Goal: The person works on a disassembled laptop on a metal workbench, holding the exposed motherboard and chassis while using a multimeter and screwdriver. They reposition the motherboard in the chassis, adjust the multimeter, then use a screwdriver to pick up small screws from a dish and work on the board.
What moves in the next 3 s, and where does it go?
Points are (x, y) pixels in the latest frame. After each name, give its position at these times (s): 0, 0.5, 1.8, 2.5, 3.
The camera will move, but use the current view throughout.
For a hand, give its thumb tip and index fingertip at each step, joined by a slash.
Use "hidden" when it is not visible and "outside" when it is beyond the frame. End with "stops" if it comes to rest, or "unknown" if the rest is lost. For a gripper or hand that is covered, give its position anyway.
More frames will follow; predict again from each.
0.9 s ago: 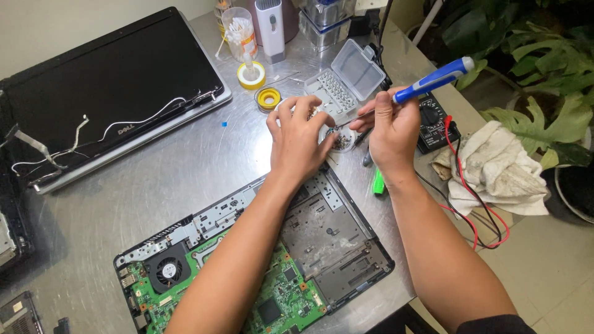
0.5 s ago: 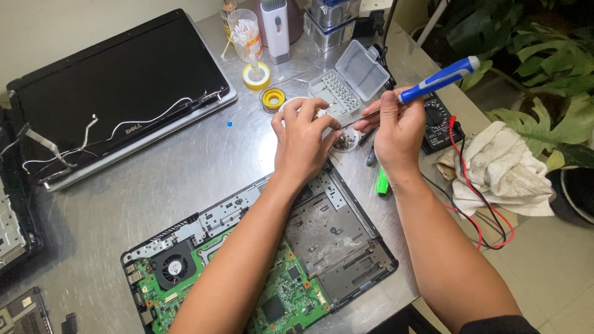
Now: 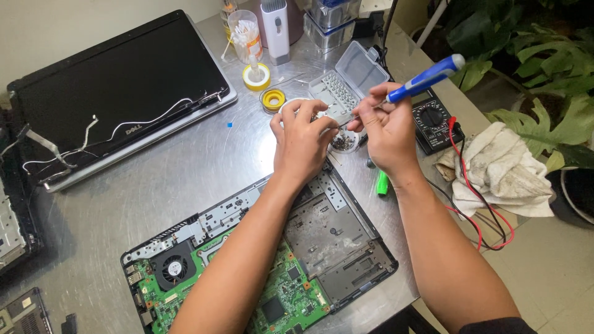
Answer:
blue and gray screwdriver: (405, 91) (409, 82) (387, 104) (401, 94) (435, 90)
left hand: (335, 131)/(334, 129) (344, 135)/(332, 112) (234, 175)/(235, 157) (292, 149)/(295, 137) (322, 134)/(328, 100)
right hand: (364, 101)/(373, 94) (366, 101)/(373, 97) (344, 113)/(352, 114) (360, 103)/(365, 105) (392, 89)/(396, 93)

